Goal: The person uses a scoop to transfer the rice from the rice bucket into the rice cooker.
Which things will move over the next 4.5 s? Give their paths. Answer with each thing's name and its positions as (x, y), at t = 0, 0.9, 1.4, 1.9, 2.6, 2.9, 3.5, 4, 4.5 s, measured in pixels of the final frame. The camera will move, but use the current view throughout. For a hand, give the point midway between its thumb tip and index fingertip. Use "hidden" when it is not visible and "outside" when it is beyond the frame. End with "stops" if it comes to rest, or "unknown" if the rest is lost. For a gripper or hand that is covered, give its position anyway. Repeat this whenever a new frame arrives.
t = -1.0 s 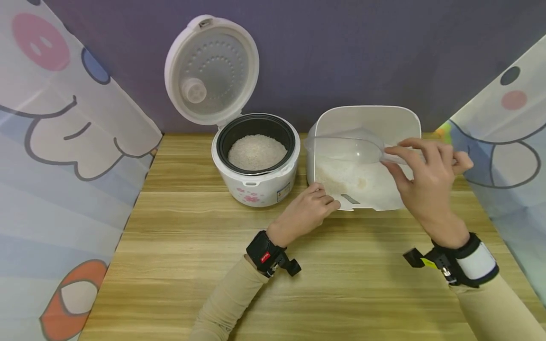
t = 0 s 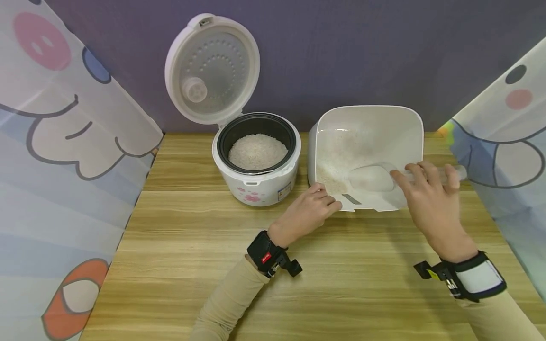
clear plastic scoop: (382, 177) (359, 183) (350, 182) (348, 173) (350, 161) (353, 158) (364, 158) (379, 158) (368, 137)
right hand: (411, 171) (377, 183) (366, 183) (364, 175) (367, 166) (373, 163) (387, 164) (406, 161) (399, 138)

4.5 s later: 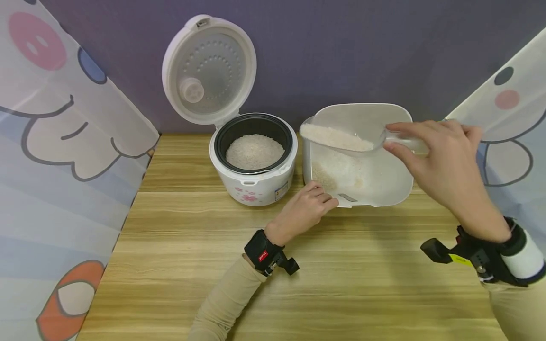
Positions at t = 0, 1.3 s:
clear plastic scoop: (363, 136) (308, 100)
right hand: (392, 137) (325, 87)

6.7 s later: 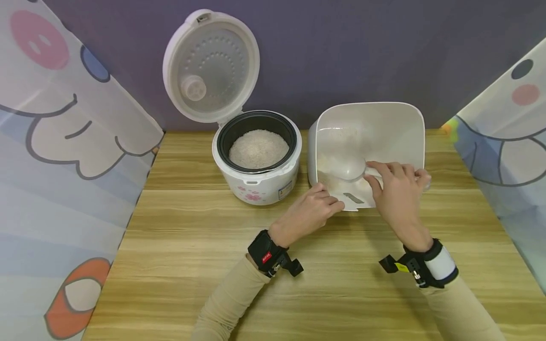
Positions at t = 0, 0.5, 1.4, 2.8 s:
clear plastic scoop: (353, 167) (362, 160) (370, 132) (293, 108)
right hand: (372, 169) (384, 164) (402, 132) (313, 97)

